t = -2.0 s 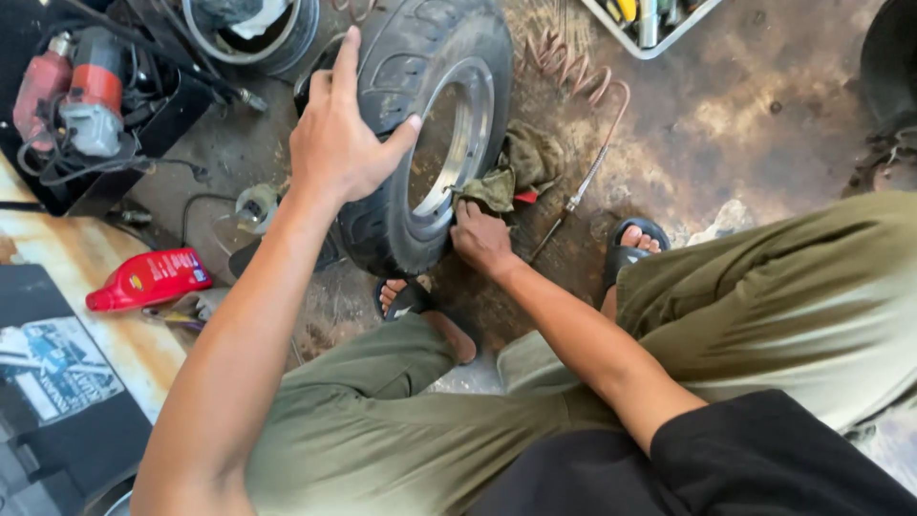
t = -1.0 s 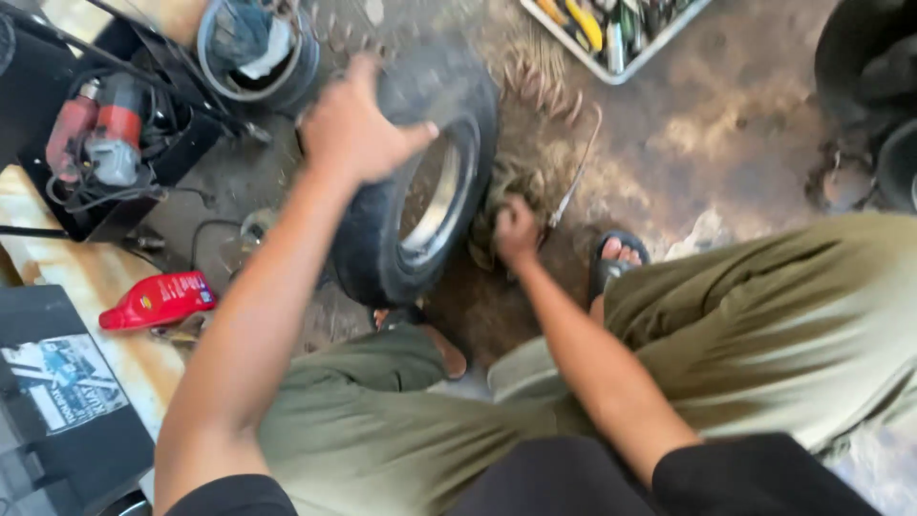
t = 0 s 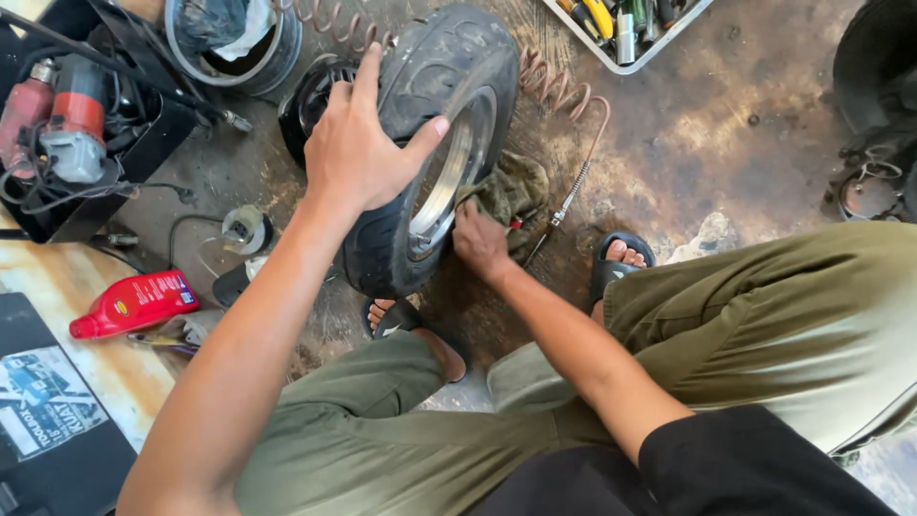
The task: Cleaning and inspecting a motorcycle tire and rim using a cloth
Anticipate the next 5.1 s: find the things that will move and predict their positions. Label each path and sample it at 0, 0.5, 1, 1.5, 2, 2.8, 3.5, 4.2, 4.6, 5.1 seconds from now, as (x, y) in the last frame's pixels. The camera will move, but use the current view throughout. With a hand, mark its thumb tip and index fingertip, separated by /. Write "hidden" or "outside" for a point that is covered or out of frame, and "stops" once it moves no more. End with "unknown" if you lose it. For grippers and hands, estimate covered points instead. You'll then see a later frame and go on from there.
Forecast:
black scooter tire on silver rim: (433, 151) (418, 151) (425, 146) (431, 147) (435, 145) (450, 141) (452, 139) (451, 144) (451, 148) (449, 153)
olive green cleaning cloth: (494, 193) (489, 187) (497, 170) (504, 179) (508, 145) (507, 111) (467, 111) (484, 137) (475, 137) (474, 141)
left hand: (437, 124)/(364, 46) (440, 118)/(365, 38) (444, 112)/(373, 34) (431, 104)/(366, 31) (431, 98)/(370, 36) (439, 102)/(383, 35) (425, 108)/(371, 39) (419, 119)/(372, 49) (417, 121)/(370, 47) (415, 131)/(374, 58)
right hand: (463, 224)/(464, 211) (455, 226)/(453, 199) (480, 173)/(478, 151) (478, 164)/(477, 143) (490, 107)/(494, 98) (497, 92)/(494, 91) (463, 103)/(458, 107) (466, 109)/(467, 113) (443, 108)/(442, 114) (439, 124)/(437, 129)

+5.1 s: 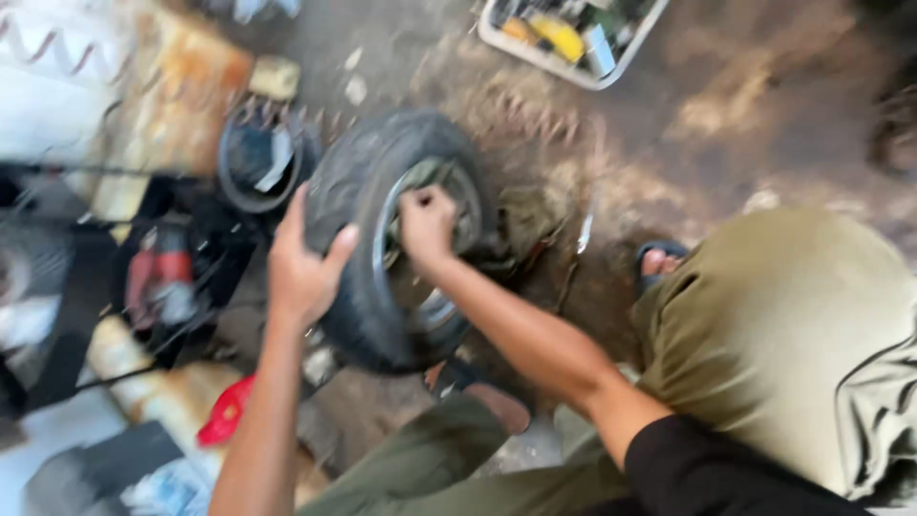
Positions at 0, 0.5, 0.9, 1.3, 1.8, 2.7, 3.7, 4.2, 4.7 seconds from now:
black scooter tire on silver rim: (398, 241) (397, 238) (389, 236) (387, 236) (374, 240) (370, 255) (367, 261) (371, 254) (368, 252)
olive green cleaning cloth: (447, 201) (442, 251) (436, 237) (434, 263) (472, 234) (505, 224) (477, 247) (471, 287) (474, 282)
left hand: (356, 237)/(306, 188) (340, 243)/(296, 196) (339, 248)/(295, 198) (332, 249)/(288, 199) (315, 250)/(275, 208) (319, 250)/(272, 209) (322, 248)/(267, 213) stops
right hand: (409, 199)/(410, 202) (382, 274)/(388, 277) (387, 231)/(391, 239) (375, 294)/(384, 297) (490, 209)/(490, 208) (474, 240)/(474, 230) (461, 292)/(448, 277) (436, 325)/(433, 324) (443, 321)/(446, 320)

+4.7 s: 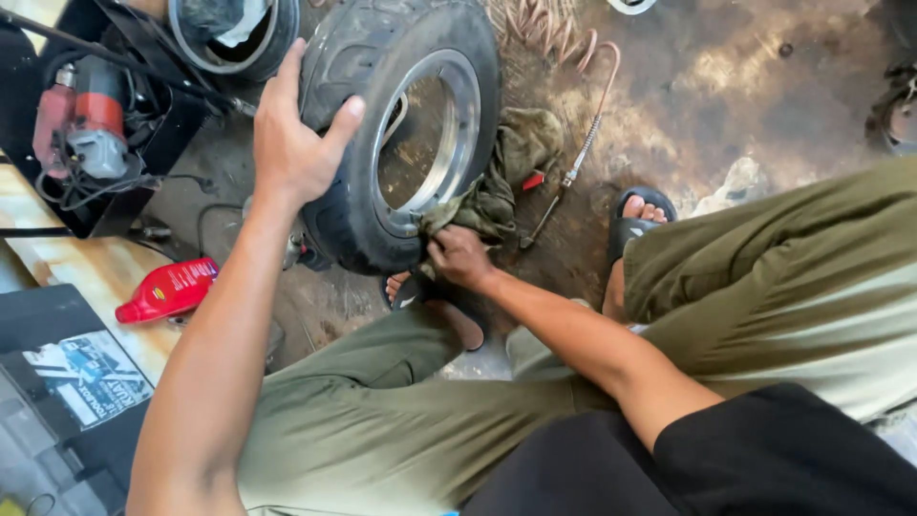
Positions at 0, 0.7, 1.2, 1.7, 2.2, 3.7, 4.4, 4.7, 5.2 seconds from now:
black scooter tire on silver rim: (398, 129) (404, 135) (403, 138) (397, 144) (406, 139) (389, 113) (420, 148) (431, 140) (415, 141)
olive green cleaning cloth: (473, 211) (474, 219) (460, 233) (556, 145) (551, 166) (500, 124) (549, 45) (555, 62) (579, 19)
left hand: (356, 109)/(298, 45) (356, 113)/(300, 52) (352, 107)/(298, 51) (349, 96)/(295, 38) (363, 87)/(305, 33) (398, 60)/outside (396, 40)/(320, 17) (395, 21)/(336, 5) (417, 156)/(315, 31)
right hand: (433, 244)/(436, 244) (435, 260)/(434, 257) (416, 270)/(418, 277) (623, 110)/(600, 111) (600, 136)/(594, 133) (475, 162)/(479, 157) outside (504, 99)/(543, 18) (532, 82)/outside

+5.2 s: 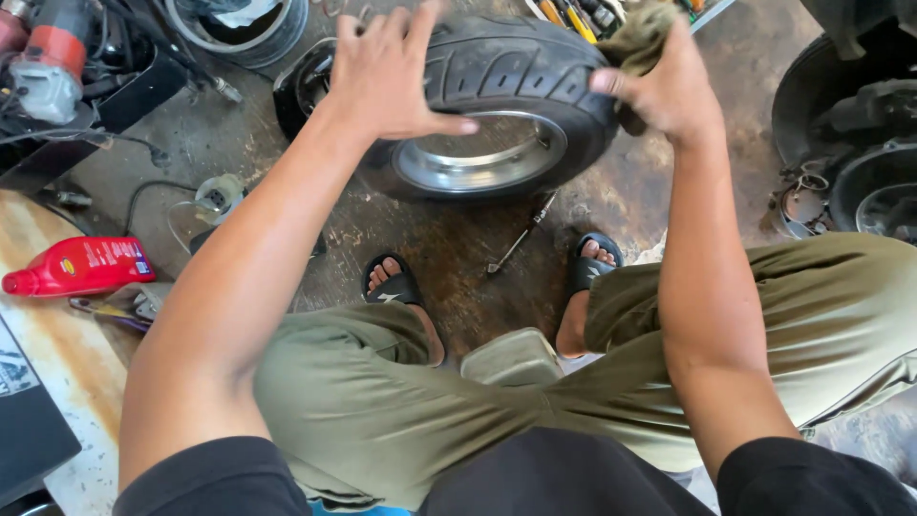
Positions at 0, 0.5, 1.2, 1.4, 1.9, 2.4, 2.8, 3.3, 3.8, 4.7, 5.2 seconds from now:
black scooter tire on silver rim: (480, 112) (460, 101) (459, 98) (455, 96) (466, 87) (467, 81) (488, 83) (488, 76) (484, 86) (491, 79) (493, 74)
olive green cleaning cloth: (639, 50) (606, 126) (541, 131) (534, 126) (488, 181) (523, 135) (491, 187) (482, 174) (497, 154) (488, 148) (449, 130)
left hand: (472, 128)/outside (434, 83)/(378, 1) (436, 56)/outside (438, 57)/outside (449, 56)/outside (441, 49)/outside (431, 19)/outside (424, 10)/outside (419, 12)/outside (438, 18)/(424, 21) outside/(420, 29)
right hand: (595, 86)/(634, 29) (644, 109)/(633, 98) (505, 163)/(508, 132) (499, 162)/(504, 140) (430, 198)/(422, 194) (503, 159)/(505, 136) (438, 204)/(441, 200) (458, 222)/(462, 183) (472, 189)/(472, 164) (462, 175)/(470, 138) (416, 150)/(412, 117)

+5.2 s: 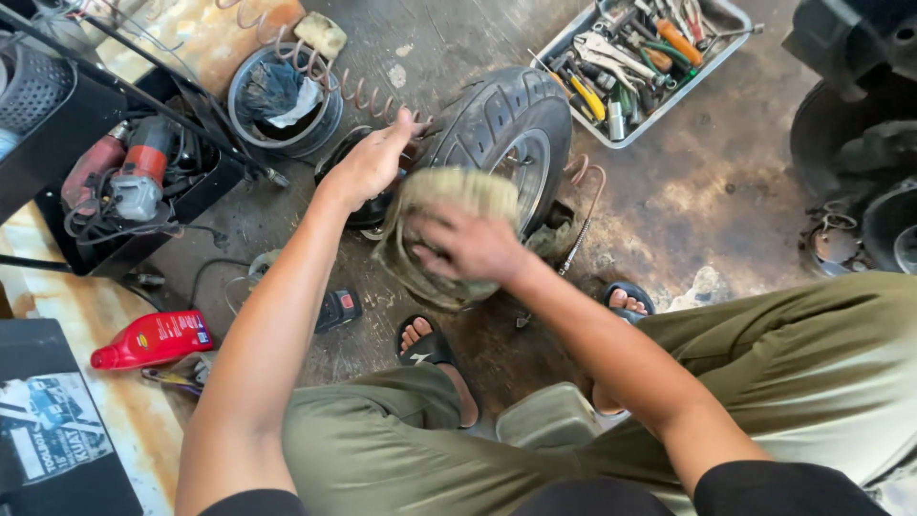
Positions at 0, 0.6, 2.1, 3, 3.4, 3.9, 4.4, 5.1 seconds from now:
black scooter tire on silver rim: (490, 165) (470, 191) (476, 181) (490, 186) (489, 184) (496, 203) (504, 200) (522, 195)
olive green cleaning cloth: (447, 229) (483, 286) (508, 251) (523, 219) (522, 215) (535, 257) (513, 263) (496, 271)
left hand: (402, 110)/(421, 133) (436, 139)/(404, 134) (470, 164)/(410, 119) (489, 176)/(428, 122) (492, 179)/(432, 121) (480, 180)/(427, 122) (482, 174)/(431, 119) (480, 193)/(445, 134)
right hand: (418, 251)/(411, 222) (472, 288)/(469, 274) (495, 259)/(481, 233) (514, 222)/(509, 200) (503, 231)/(501, 208) (531, 255)/(512, 238) (492, 282)/(486, 253) (490, 275)/(487, 260)

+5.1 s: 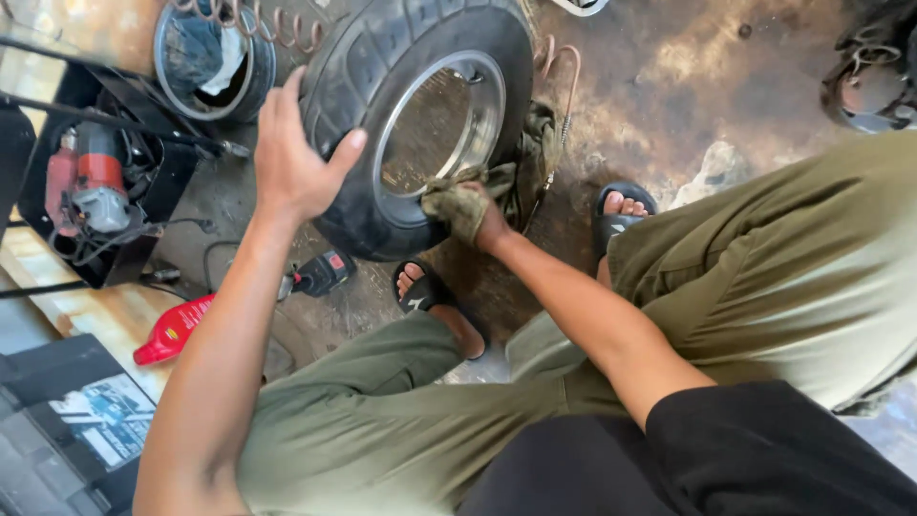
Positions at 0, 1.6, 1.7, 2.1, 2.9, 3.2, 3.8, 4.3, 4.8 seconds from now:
black scooter tire on silver rim: (418, 123) (431, 120) (428, 137) (413, 147) (441, 134) (459, 119) (460, 185) (367, 177) (354, 165)
olive green cleaning cloth: (464, 201) (432, 221) (418, 225) (492, 160) (538, 101) (564, 49) (668, 47) (648, 31) (549, 113)
left hand: (363, 136)/(301, 75) (374, 167)/(310, 109) (377, 169)/(313, 111) (344, 138)/(305, 105) (373, 61)/(332, 19) (406, 142)/(321, 20) (431, 225)/(381, 128) (364, 146)/(253, 104) (303, 142)/(235, 92)
right hand: (458, 207)/(452, 191) (395, 255)/(392, 245) (387, 229)/(382, 213) (448, 163)/(450, 133) (452, 149)/(460, 133) (506, 138)/(516, 121) (590, 171)/(607, 152) (548, 157)/(568, 135) (523, 121)/(545, 94)

